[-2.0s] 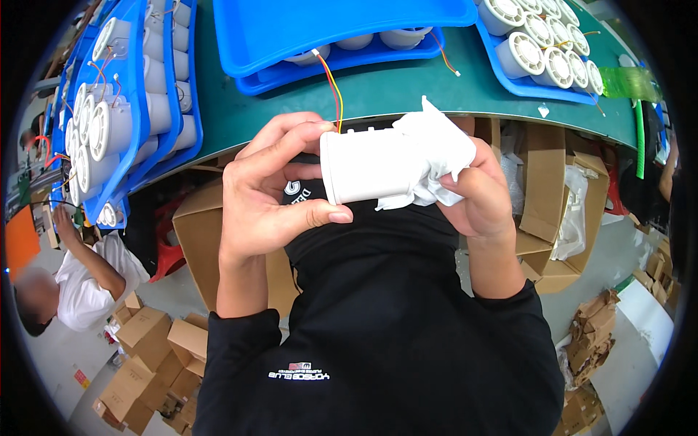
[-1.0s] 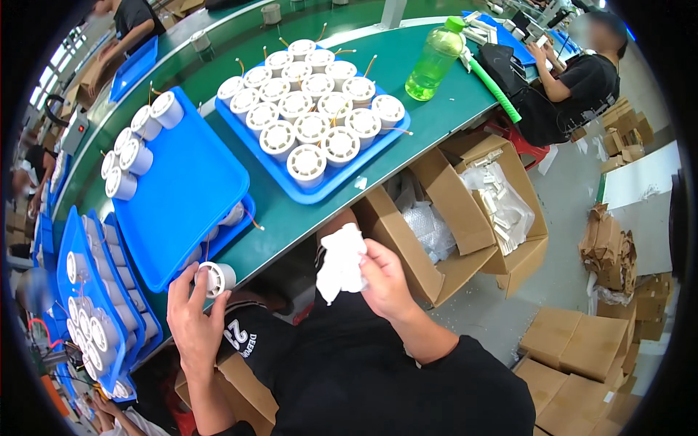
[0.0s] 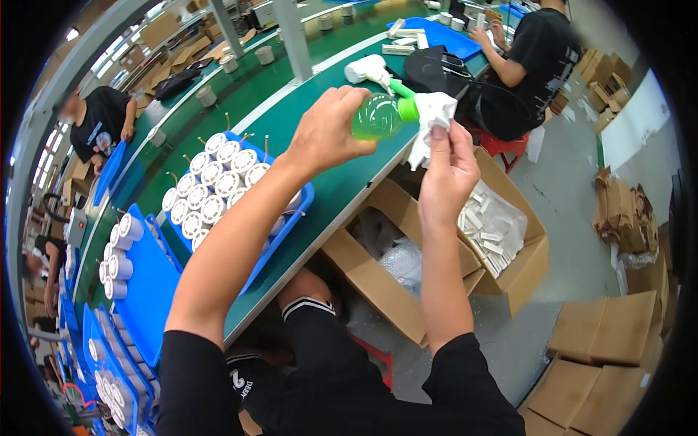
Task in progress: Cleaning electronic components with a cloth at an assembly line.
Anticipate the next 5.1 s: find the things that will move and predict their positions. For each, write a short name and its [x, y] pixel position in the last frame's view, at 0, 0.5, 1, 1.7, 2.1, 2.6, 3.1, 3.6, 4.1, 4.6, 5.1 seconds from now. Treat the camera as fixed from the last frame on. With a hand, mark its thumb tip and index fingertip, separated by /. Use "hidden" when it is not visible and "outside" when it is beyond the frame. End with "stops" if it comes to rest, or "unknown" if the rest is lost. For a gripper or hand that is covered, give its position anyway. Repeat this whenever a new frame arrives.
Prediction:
white cylindrical component with wires: [194, 353] [193, 352] [193, 352] [193, 352] [193, 352] [193, 352] [194, 362] [217, 379] [214, 380] [203, 385] [201, 386]
white cloth: [432, 122] [443, 203] [449, 211] [448, 208] [424, 217] [393, 249] [257, 338] [212, 379] [205, 381] [202, 395] [191, 390]
green plastic bottle: [380, 116] [383, 115] [377, 150] [351, 111] [345, 99] [317, 128] stops
left hand: [368, 136]/[365, 97] [400, 142]/[432, 131] [384, 168]/[414, 144] [369, 114]/[336, 93] [369, 105]/[317, 89] [200, 371]/[179, 355] [198, 367]/[170, 350] [222, 400]/[194, 380] [219, 397]/[190, 384] [210, 404]/[181, 389] [211, 402]/[177, 393]
right hand: [440, 131]/[440, 120] [455, 197]/[452, 180] [455, 208]/[452, 189] [447, 217]/[432, 192] [426, 221]/[412, 202] [403, 251]/[391, 238] [263, 338]/[259, 330] [223, 383]/[201, 380] [218, 382]/[196, 380] [206, 387]/[191, 387] [191, 401]/[189, 381]

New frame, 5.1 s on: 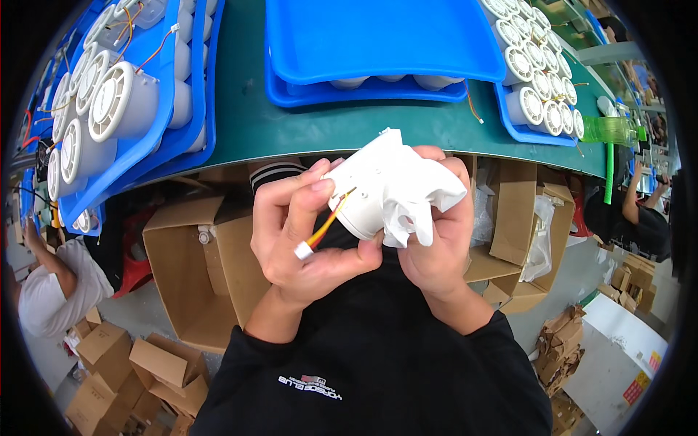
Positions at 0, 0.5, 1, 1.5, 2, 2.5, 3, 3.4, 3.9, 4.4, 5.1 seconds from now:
white cylindrical component with wires: [365, 185] [369, 187] [372, 190] [372, 182] [368, 188] [346, 180] [365, 157] [373, 162] [375, 108] [379, 93] [353, 100]
white cloth: [421, 196] [408, 208] [436, 191] [494, 162] [431, 196] [409, 179] [450, 151] [417, 203] [439, 142] [434, 124] [423, 113]
blue tray full of white components: [532, 74] [532, 74] [532, 74] [532, 74] [532, 74] [532, 74] [532, 74] [532, 74] [527, 66] [519, 43] outside
empty blue tray: hidden hidden hidden [546, 1] [546, 1] [546, 1] [546, 1] [546, 1] [546, 1] [546, 1] outside
left hand: [381, 226]/[322, 170] [380, 231]/[330, 169] [383, 239]/[340, 167] [341, 219]/[352, 168] [376, 238]/[331, 169] [367, 220]/[330, 164] [325, 204]/[348, 142] [361, 198]/[376, 139] [344, 102]/[386, 77] [341, 75]/[394, 60] [311, 68]/[371, 51]
right hand: [399, 216]/[417, 174] [392, 222]/[410, 188] [420, 211]/[423, 167] [494, 175]/[494, 151] [404, 206]/[422, 191] [393, 200]/[401, 185] [439, 163]/[434, 151] [421, 201]/[430, 179] [548, 136]/[542, 131] [550, 104]/[541, 94] [542, 1]/outside

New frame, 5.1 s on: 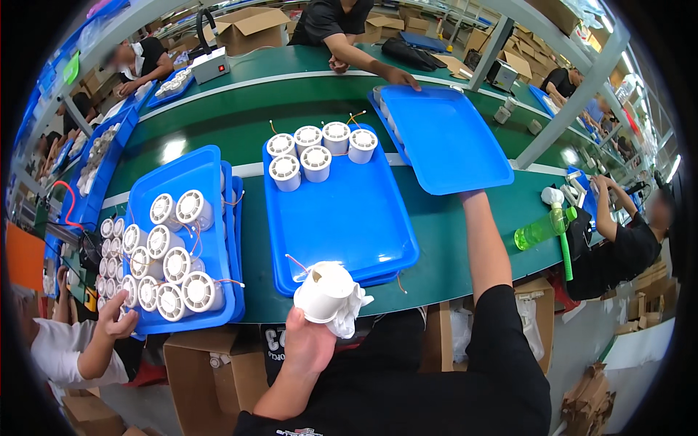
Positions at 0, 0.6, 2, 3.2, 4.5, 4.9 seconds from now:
white cylindrical component with wires: [324, 292] [328, 289] [378, 330] [377, 343] [382, 339] [351, 288]
white cloth: [349, 311] [354, 309] hidden [382, 315] [377, 312] [376, 318]
blue tray full of white components: [390, 122] [258, 78] stops
empty blue tray: [447, 138] [467, 208] [446, 210] stops
left hand: [295, 306]/[328, 271] [301, 303]/[336, 270] [354, 357]/[366, 317] [368, 363]/[358, 325] [367, 366]/[361, 322] [352, 314]/[328, 279]
right hand: [466, 143]/[456, 133] [466, 227]/[458, 213] [372, 347]/[384, 329] [393, 328]/[386, 308] [375, 336]/[385, 324] [383, 318]/[387, 314]

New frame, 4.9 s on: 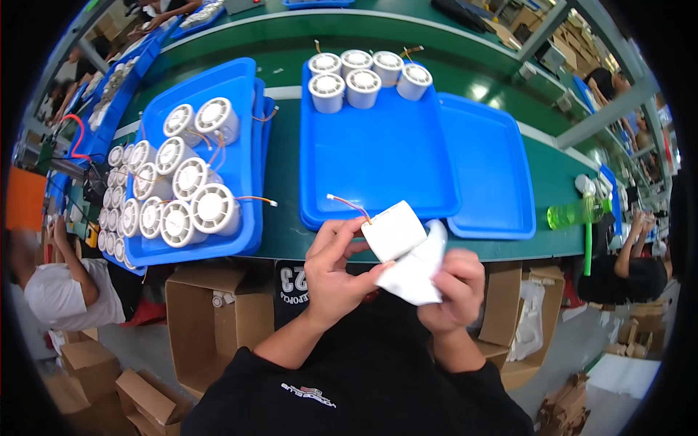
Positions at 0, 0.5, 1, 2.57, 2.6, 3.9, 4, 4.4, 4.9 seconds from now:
white cylindrical component with wires: [393, 231] [390, 236] [392, 230] [397, 242] [396, 237] [436, 286] [431, 287] [425, 282] [392, 96]
white cloth: [418, 269] [463, 221] [457, 235] [445, 219] [452, 216] [478, 253] [482, 259] [460, 273] [468, 255]
left hand: [390, 262]/[369, 217] [387, 263]/[366, 222] [392, 262]/[367, 218] [362, 242]/[388, 229] [359, 239]/[387, 228] [410, 310]/[434, 318] [406, 314]/[430, 321] [411, 310]/[427, 314] [408, 115]/[393, 86]
right hand: [423, 271]/[433, 266] [477, 220]/[483, 214] [462, 241]/[472, 233] [452, 216]/[439, 197] [468, 214]/[456, 193] [489, 256]/[490, 239] [492, 262]/[493, 246] [452, 279]/[468, 272] [486, 252]/[491, 249]

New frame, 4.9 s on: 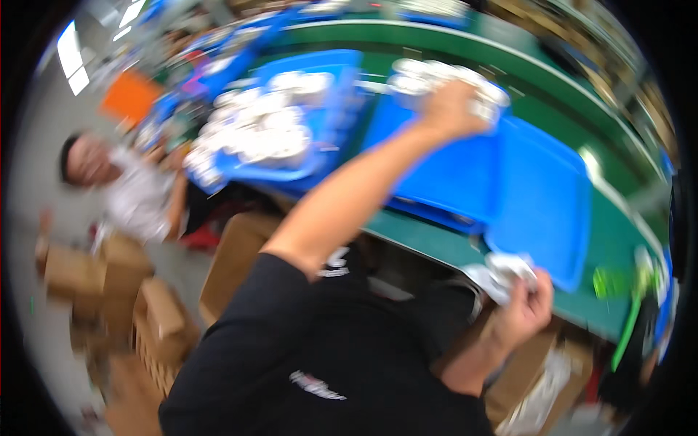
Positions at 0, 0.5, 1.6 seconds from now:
white cylindrical component with wires: [476, 107] [478, 115] [466, 163]
white cloth: [502, 275] [505, 273] [483, 254]
left hand: [485, 127]/[479, 99] [476, 126]/[472, 102] [455, 180]/[452, 138]
right hand: [519, 279]/[525, 277] [524, 268]/[526, 273] [501, 247]/[501, 250]

